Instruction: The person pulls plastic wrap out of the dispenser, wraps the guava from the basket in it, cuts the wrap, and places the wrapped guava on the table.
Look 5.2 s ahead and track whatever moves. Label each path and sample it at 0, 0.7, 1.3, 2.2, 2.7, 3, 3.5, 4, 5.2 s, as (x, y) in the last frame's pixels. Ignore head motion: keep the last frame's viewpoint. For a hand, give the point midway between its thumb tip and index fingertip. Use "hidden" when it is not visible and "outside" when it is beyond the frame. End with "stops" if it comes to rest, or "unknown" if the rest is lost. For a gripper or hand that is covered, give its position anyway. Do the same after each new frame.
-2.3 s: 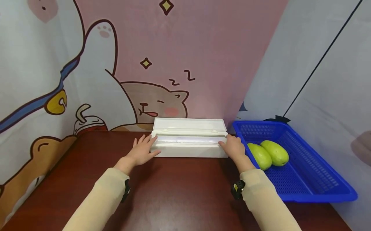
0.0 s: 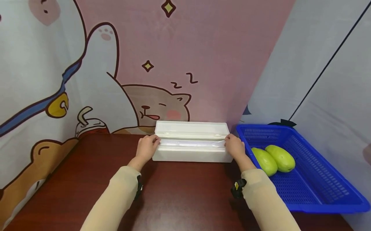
clear plastic wrap: (192, 143) (193, 142) (193, 139) (194, 134) (193, 131) (193, 129) (194, 127) (194, 125) (194, 123)
left hand: (164, 141) (165, 139) (164, 137) (162, 126) (159, 120) (158, 117) (156, 112) (153, 108) (149, 106)
right hand: (231, 140) (230, 139) (230, 136) (234, 128) (237, 120) (239, 116) (242, 112) (246, 109) (255, 108)

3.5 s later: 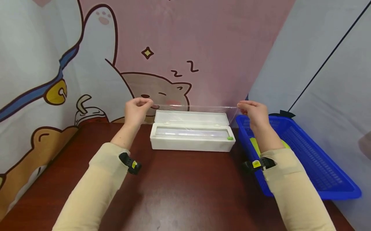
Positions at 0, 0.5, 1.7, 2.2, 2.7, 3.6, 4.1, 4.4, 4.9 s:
clear plastic wrap: (194, 117) (194, 114) (195, 112) (194, 120) (194, 131) (196, 154) (196, 164) (195, 167) (195, 170)
left hand: (156, 101) (154, 98) (149, 95) (149, 113) (152, 123) (158, 154) (161, 170) (161, 179) (162, 190)
right hand: (243, 102) (247, 99) (256, 98) (250, 118) (250, 129) (246, 157) (244, 175) (243, 182) (241, 197)

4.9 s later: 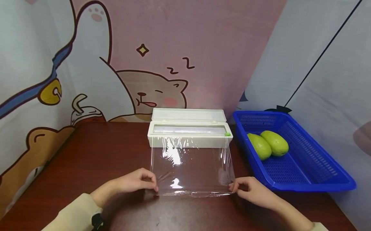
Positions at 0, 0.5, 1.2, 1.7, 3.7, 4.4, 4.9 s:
green guava: (276, 143) (276, 143) (276, 143) (276, 143) (276, 143) (277, 147) (282, 134)
left hand: (159, 189) (163, 193) (165, 184) (164, 178) (166, 182) stops
right hand: (239, 194) (232, 198) (230, 196) (236, 167) (288, 142) (286, 146) (292, 133)

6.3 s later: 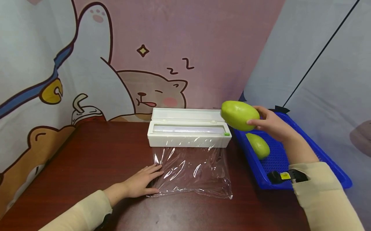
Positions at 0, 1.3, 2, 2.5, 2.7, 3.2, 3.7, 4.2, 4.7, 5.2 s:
green guava: (240, 116) (193, 163) (192, 171) stops
right hand: (252, 115) (203, 162) (201, 170) (201, 169) (201, 168) (206, 166) (226, 186) (227, 198) (229, 194) (231, 187)

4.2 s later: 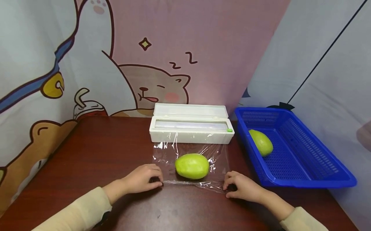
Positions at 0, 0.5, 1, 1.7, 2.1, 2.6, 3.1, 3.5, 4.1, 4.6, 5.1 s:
clear plastic wrap: (191, 164) (191, 163) (191, 160) (191, 160) (191, 159) (191, 157) (191, 157) (191, 156) (191, 155) stops
green guava: (192, 166) (192, 166) (192, 166) (192, 166) (193, 166) (193, 163) (192, 160) (192, 161) (191, 157) stops
left hand: (165, 184) (166, 184) (170, 179) (184, 178) (189, 173) (191, 163) (191, 159) (190, 158) (186, 153) (186, 184) (187, 165)
right hand: (229, 194) (231, 191) (233, 184) (230, 180) (232, 178) (231, 170) (213, 170) (204, 161) (201, 158) (203, 156) (203, 153)

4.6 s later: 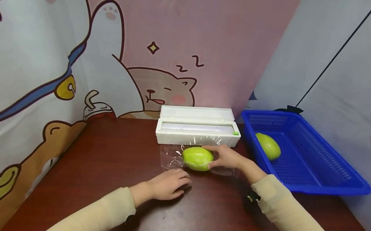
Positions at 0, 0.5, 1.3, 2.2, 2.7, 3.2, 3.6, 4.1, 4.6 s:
clear plastic wrap: (198, 156) (199, 156) (199, 155) (203, 154) (200, 151) (199, 149) (199, 147) (198, 145) (198, 143)
green guava: (198, 158) (198, 157) (199, 155) (199, 153) (198, 153) (198, 150) (199, 148) (198, 147) (199, 145)
left hand: (191, 186) (192, 167) (193, 160) (197, 152) (197, 152) (197, 150) (198, 148) (197, 145) unknown

